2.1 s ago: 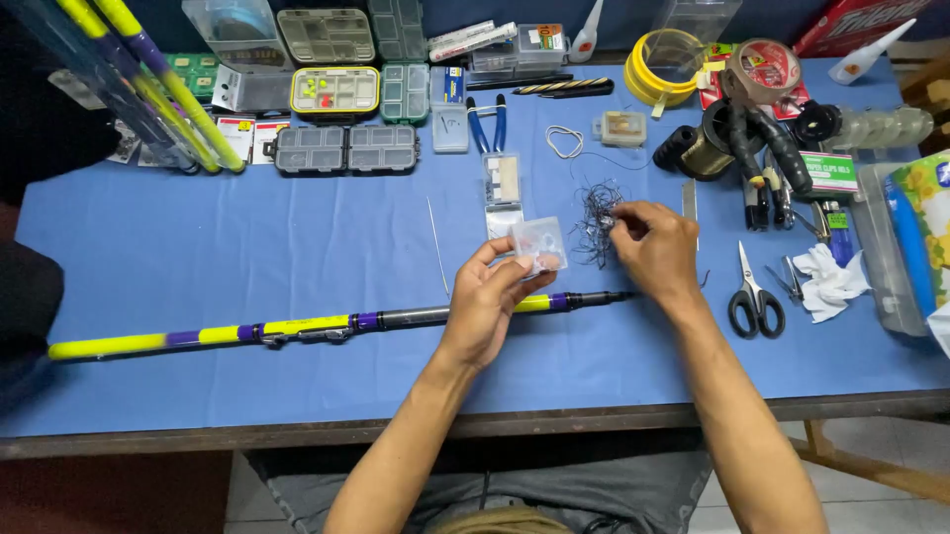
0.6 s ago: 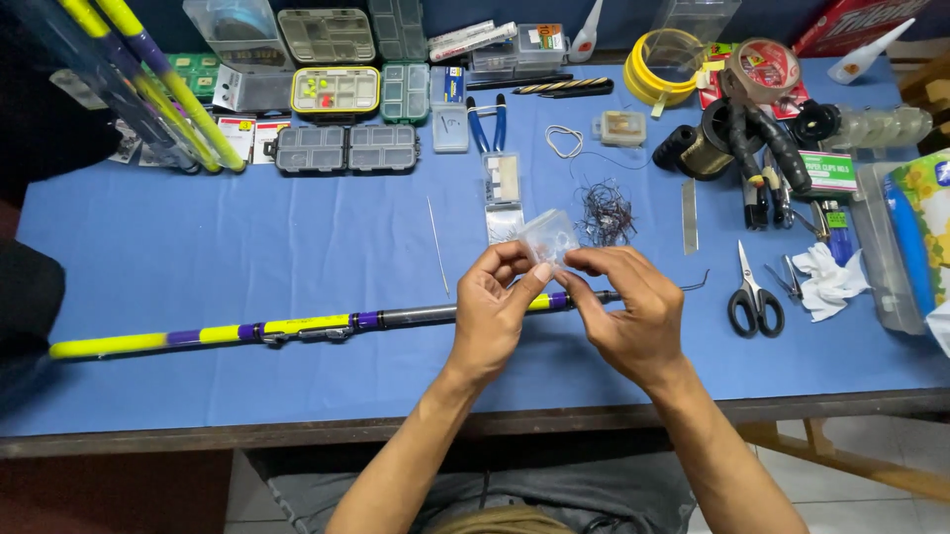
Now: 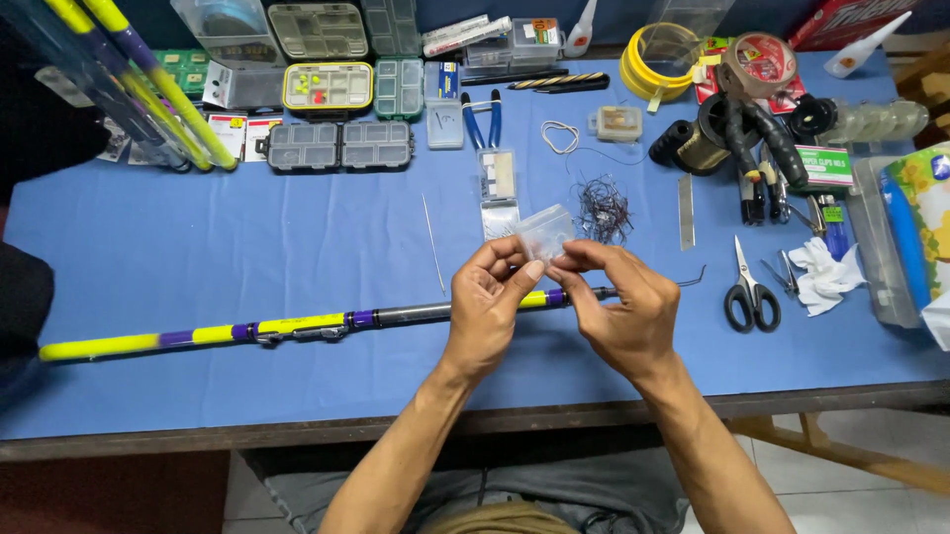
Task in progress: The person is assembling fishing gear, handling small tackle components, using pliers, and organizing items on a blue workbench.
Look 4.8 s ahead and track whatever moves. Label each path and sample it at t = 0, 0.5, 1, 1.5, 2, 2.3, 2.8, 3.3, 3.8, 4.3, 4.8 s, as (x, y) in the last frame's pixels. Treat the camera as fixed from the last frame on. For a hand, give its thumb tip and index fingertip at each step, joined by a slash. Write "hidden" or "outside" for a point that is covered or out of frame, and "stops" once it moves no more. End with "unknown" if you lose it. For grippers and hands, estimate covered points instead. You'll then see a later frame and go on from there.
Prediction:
small translucent square plastic box: (546, 234) (535, 236) (537, 242) (540, 242) (539, 239) (540, 246) (528, 239) (548, 246) (539, 303) stops
left hand: (543, 261)/(536, 240) (536, 267)/(528, 252) (534, 272)/(528, 261) (537, 271)/(530, 262) (536, 270)/(529, 261) (533, 275)/(528, 268) (531, 268)/(519, 251) (545, 295)/(551, 279) (524, 296)/(523, 262) (522, 288)/(517, 259) (534, 292)/(526, 259)
right hand: (556, 262)/(565, 250) (551, 262)/(563, 241) (550, 265)/(561, 255) (552, 265)/(572, 272) (550, 263)/(576, 277) (552, 272)/(573, 291) (556, 262)/(607, 254) (577, 251)/(578, 217) (557, 278)/(543, 267) (549, 285)/(547, 261) (552, 286)/(551, 265)

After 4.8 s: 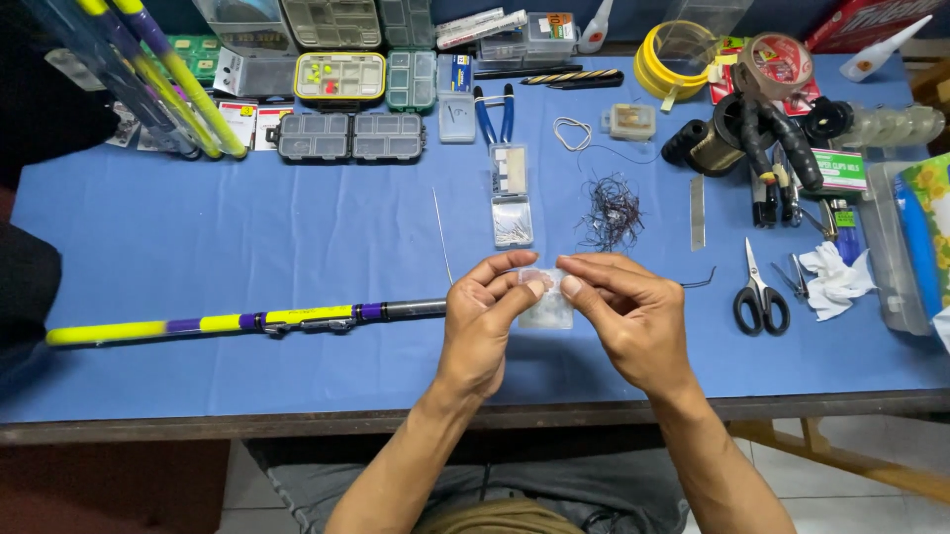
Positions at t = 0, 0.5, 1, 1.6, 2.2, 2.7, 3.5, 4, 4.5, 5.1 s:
left hand: (544, 289)/(536, 255) (545, 289)/(532, 260) (546, 280)/(540, 253) (543, 275)/(543, 257) (548, 280)/(543, 254) (559, 286)/(546, 258) (563, 284)/(546, 261) (556, 289)/(534, 251) (549, 299)/(528, 260) (551, 297)/(539, 262)
right hand: (563, 283)/(563, 262) (559, 283)/(556, 263) (561, 279)/(557, 246) (572, 277)/(563, 247) (577, 273)/(577, 255) (583, 275)/(582, 253) (581, 273)/(582, 252) (570, 268)/(583, 249) (564, 283)/(570, 273) (567, 283)/(568, 284)

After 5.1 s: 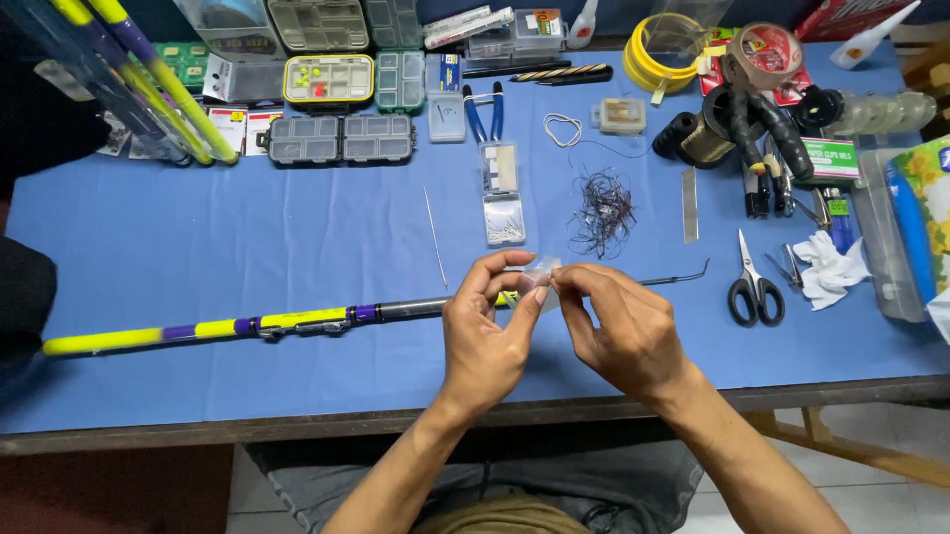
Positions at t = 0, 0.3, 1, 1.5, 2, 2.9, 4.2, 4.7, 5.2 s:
small translucent square plastic box: (540, 283) (544, 288) (546, 293) (568, 241) (569, 249) (562, 253) (524, 289) (528, 318) (544, 321)
flat metal cutter blade: (690, 205) (690, 205) (690, 205) (690, 205) (690, 205) (690, 205) (689, 200) (674, 210) (573, 334)
left hand: (541, 293)/(528, 258) (544, 290)/(531, 256) (546, 287)/(535, 251) (571, 228)/(557, 203) (563, 236)/(557, 209) (564, 241)/(563, 214) (521, 270)/(522, 253) (522, 316)/(519, 275) (560, 356)/(535, 279)
right hand: (556, 279)/(555, 280) (564, 277)/(558, 277) (568, 277)/(561, 280) (586, 216)/(597, 219) (613, 205)/(605, 195) (579, 235)/(572, 232) (687, 206)/(711, 206) (667, 225)/(679, 202) (588, 338)/(586, 352)

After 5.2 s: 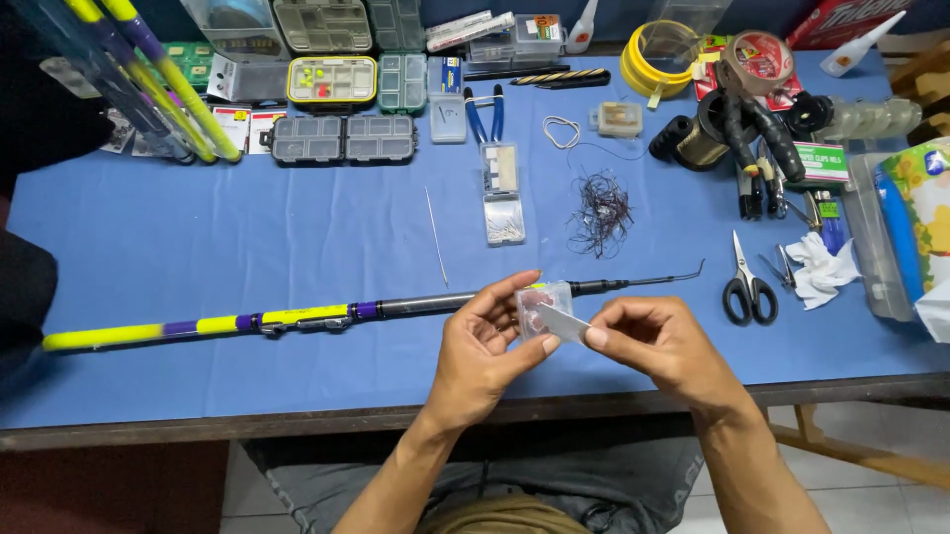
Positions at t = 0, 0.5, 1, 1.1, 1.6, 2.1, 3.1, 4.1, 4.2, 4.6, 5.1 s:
flat metal cutter blade: (573, 326) (573, 328) (570, 318) (570, 314) (577, 325) (575, 314) (571, 318) (608, 286) (621, 273) (652, 240) (658, 236)
left hand: (560, 347)/(536, 273) (566, 343)/(540, 279) (561, 328)/(531, 276) (559, 320)/(533, 277) (564, 338)/(538, 276) (555, 326)/(534, 279) (556, 326)/(529, 272) (554, 326)/(534, 276) (553, 330)/(535, 275) (550, 331)/(537, 277) (543, 329)/(542, 275)
right hand: (587, 330)/(585, 344) (586, 331)/(586, 345) (582, 323)/(580, 335) (582, 321)/(579, 333) (584, 329)/(585, 343) (584, 328)/(579, 340) (583, 327)/(580, 339) (616, 292)/(608, 300) (632, 282)/(621, 287) (656, 250)/(650, 245) (663, 244)/(656, 247)

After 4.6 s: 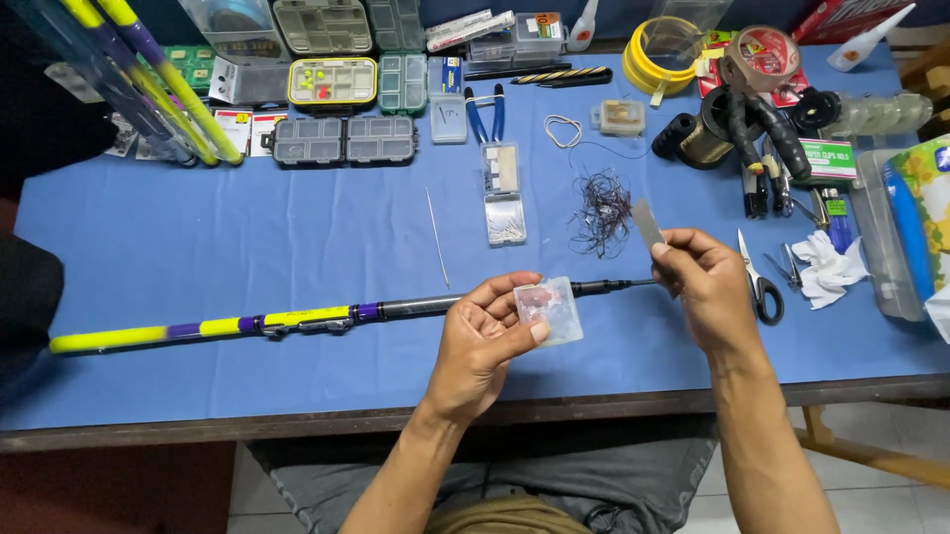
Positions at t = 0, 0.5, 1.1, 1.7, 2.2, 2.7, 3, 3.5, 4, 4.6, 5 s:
small translucent square plastic box: (548, 311) (552, 312) (544, 309) (548, 300) (538, 306) (516, 313) (516, 319) (501, 331) (507, 310) (508, 310) (498, 302)
flat metal cutter blade: (653, 240) (659, 236) (650, 239) (679, 206) (687, 204) stops
left hand: (550, 333)/(537, 278) (543, 331)/(542, 276) (517, 293)/(532, 274) (527, 309)/(528, 269) (520, 314)/(518, 275) (521, 325)/(512, 295) (518, 327)/(504, 294) (502, 311)/(501, 279) (506, 320)/(503, 289) (508, 308)/(513, 285) (498, 296)/(497, 271)
right hand: (658, 249)/(653, 245) (665, 243)/(659, 246) (657, 246)/(649, 247) (682, 212)/(688, 198) (682, 205)/(691, 201) (539, 324)/(546, 261) (532, 321)/(526, 293) (511, 328)/(506, 301) (515, 306)/(513, 281) (522, 305)/(519, 288) (523, 297)/(512, 287)

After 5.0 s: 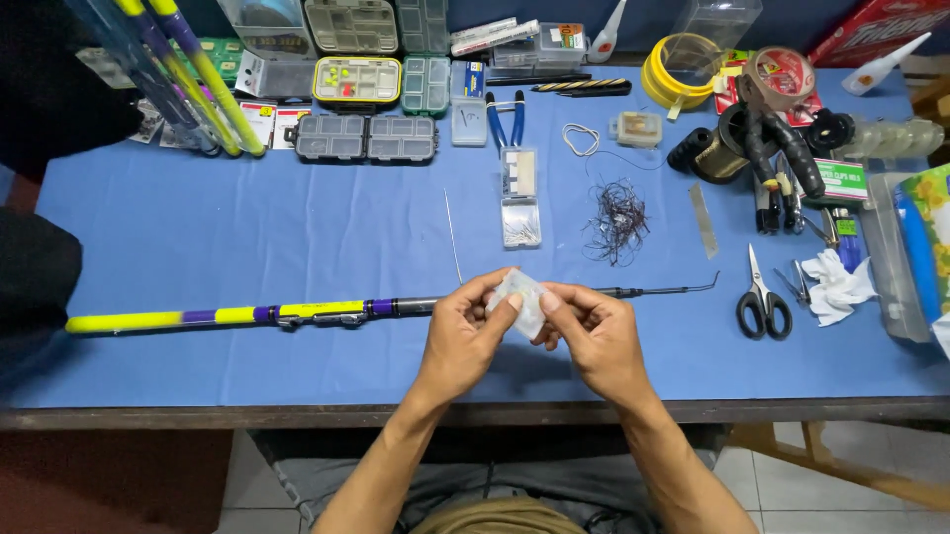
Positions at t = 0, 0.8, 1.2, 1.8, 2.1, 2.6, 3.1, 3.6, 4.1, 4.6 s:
small translucent square plastic box: (518, 303) (522, 302) (517, 311) (522, 308) (521, 308) (576, 227) (560, 166) stops
long thin metal needle: (453, 237) (453, 237) (453, 237) (453, 237) (453, 237) (453, 237) (453, 237) (453, 237) (441, 252) (437, 250)
left hand: (517, 297)/(516, 273) (503, 280)/(521, 260) (521, 314)/(519, 284) (493, 295)/(514, 267) (497, 296)/(519, 273) (460, 307)/(466, 294) (443, 322)/(451, 313) (437, 257)/(451, 250) (444, 257)/(443, 256) (438, 259)/(446, 257)
right hand: (542, 299)/(530, 289) (581, 283)/(532, 293) (536, 319)/(523, 310) (540, 309)/(525, 305) (546, 304)/(521, 310) (582, 232)/(591, 222) (563, 166)/(576, 168) (554, 274)/(553, 256) (508, 305)/(507, 289) (506, 305)/(505, 291)

